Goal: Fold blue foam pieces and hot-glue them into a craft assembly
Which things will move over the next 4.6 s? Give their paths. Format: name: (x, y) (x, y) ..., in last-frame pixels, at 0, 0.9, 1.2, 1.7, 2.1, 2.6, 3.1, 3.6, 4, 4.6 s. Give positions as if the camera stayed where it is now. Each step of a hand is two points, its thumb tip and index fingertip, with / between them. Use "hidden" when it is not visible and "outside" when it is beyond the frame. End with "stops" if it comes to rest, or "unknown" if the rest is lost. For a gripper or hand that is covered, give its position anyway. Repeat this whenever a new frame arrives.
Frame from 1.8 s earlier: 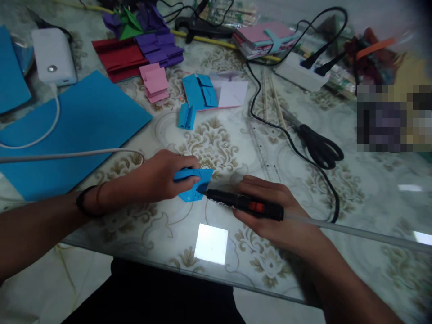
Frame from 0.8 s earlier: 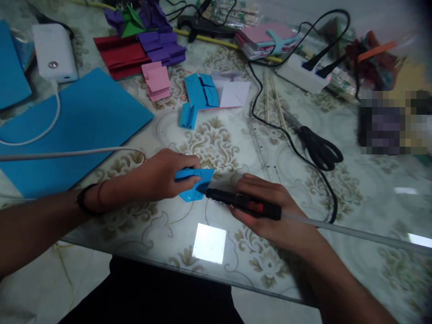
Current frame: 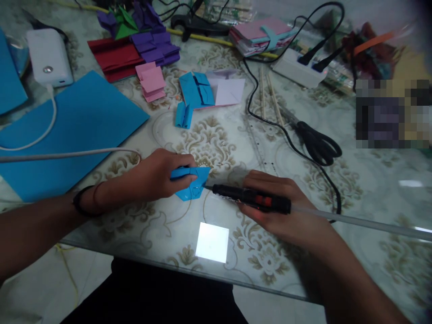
folded blue foam piece with flaps: (191, 182) (191, 181) (191, 181) (191, 181) (190, 181) (192, 176) (192, 175) (201, 190) (204, 195) (205, 201)
black hot glue gun with orange trigger: (250, 197) (242, 203) (242, 205) (248, 205) (264, 195) (267, 189) (265, 160) (258, 161) stops
left hand: (192, 177)/(189, 176) (193, 176)/(188, 177) (193, 177)/(189, 177) (192, 176)/(188, 177) (194, 175)/(186, 177) (196, 168)/(188, 172) (197, 167)/(187, 172) (206, 180)/(192, 186) (207, 186)/(197, 197) (210, 192)/(195, 205)
right hand: (236, 200)/(238, 201) (231, 202)/(240, 213) (231, 204)/(241, 214) (233, 204)/(244, 212) (238, 197)/(255, 203) (241, 196)/(260, 201) (261, 172)/(263, 166) (218, 207)/(222, 205) (212, 214)/(223, 210) (209, 213)/(222, 209)

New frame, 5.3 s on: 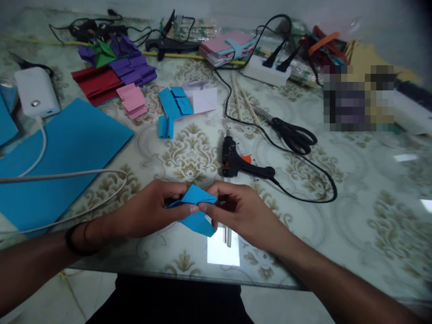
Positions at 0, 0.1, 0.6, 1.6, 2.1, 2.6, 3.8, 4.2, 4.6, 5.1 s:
folded blue foam piece with flaps: (196, 206) (194, 205) (191, 206) (183, 219) (184, 225) (180, 229) (181, 223) (179, 192) (177, 181) (175, 187)
black hot glue gun with orange trigger: (238, 162) (238, 162) (238, 162) (238, 162) (238, 162) (238, 162) (238, 162) (236, 161) (238, 161) (264, 172)
left hand: (198, 207)/(194, 213) (196, 204)/(192, 212) (196, 203)/(185, 214) (190, 212)/(165, 212) (195, 218)/(179, 225) (194, 213)/(180, 227) (192, 209)/(177, 219) (189, 181)/(178, 191) (184, 177)/(178, 178) (182, 177)/(173, 182)
right hand: (192, 210)/(209, 212) (193, 208)/(209, 213) (200, 203)/(211, 219) (186, 217)/(206, 218) (186, 211)/(205, 224) (192, 200)/(202, 224) (198, 197)/(207, 224) (248, 164)/(247, 151) (244, 170)/(241, 159) (224, 182)/(231, 184)

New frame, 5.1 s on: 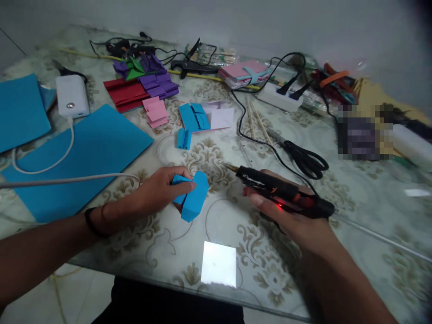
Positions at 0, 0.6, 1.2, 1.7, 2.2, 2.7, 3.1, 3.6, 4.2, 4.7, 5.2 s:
black hot glue gun with orange trigger: (282, 192) (251, 200) (250, 200) (250, 200) (255, 199) (258, 197) (260, 197) (260, 198) (259, 199) (258, 199) (252, 200)
right hand: (241, 197)/(246, 199) (226, 202)/(246, 216) (226, 202)/(248, 215) (225, 201)/(248, 215) (225, 200)/(246, 212) (227, 197)/(243, 208) (228, 197)/(246, 210) (228, 198)/(247, 210) (230, 200)/(245, 211) (230, 199)/(248, 212) (227, 201)/(244, 213)

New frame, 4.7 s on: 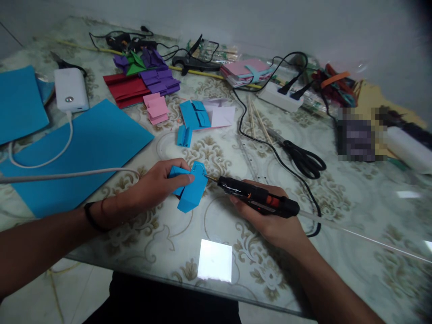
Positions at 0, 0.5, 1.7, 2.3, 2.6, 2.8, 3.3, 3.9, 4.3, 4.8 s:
folded blue foam piece with flaps: (190, 185) (192, 190) (192, 190) (192, 190) (191, 188) (191, 185) (190, 181) (197, 198) (201, 208) (199, 206)
black hot glue gun with orange trigger: (257, 196) (252, 197) (253, 197) (253, 198) (255, 198) (255, 195) (257, 189) (236, 179) stops
left hand: (196, 177)/(188, 180) (198, 182)/(189, 186) (197, 180)/(189, 183) (196, 181)/(188, 184) (196, 178)/(188, 182) (196, 177)/(189, 180) (196, 173)/(188, 175) (204, 191)/(198, 193) (208, 203)/(202, 206) (207, 200)/(201, 204)
right hand: (230, 197)/(246, 209) (227, 198)/(242, 210) (228, 197)/(246, 210) (227, 195)/(251, 211) (228, 195)/(254, 211) (229, 195)/(252, 210) (231, 190)/(251, 202) (241, 190)/(233, 172) (223, 207)/(207, 190) (222, 212)/(204, 188)

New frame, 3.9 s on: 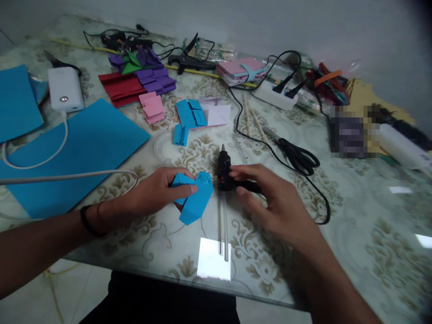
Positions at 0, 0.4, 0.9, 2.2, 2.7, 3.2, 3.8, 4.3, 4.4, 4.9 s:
folded blue foam piece with flaps: (193, 196) (197, 206) (195, 204) (194, 205) (197, 210) stops
left hand: (200, 189)/(194, 192) (204, 201)/(198, 204) (203, 198)/(197, 202) (202, 202)/(196, 201) (203, 209)/(199, 209) (201, 205)/(194, 211) (199, 203)/(192, 209) (201, 204)/(192, 212) (202, 204)/(193, 214) (203, 201)/(193, 214)
right hand: (236, 187)/(228, 170) (218, 204)/(202, 188) (217, 209)/(200, 186) (214, 212)/(196, 196) (207, 207)/(211, 214) (213, 203)/(210, 211) (225, 191)/(230, 205) (212, 204)/(214, 214) (213, 203)/(214, 214) (223, 194)/(225, 212)

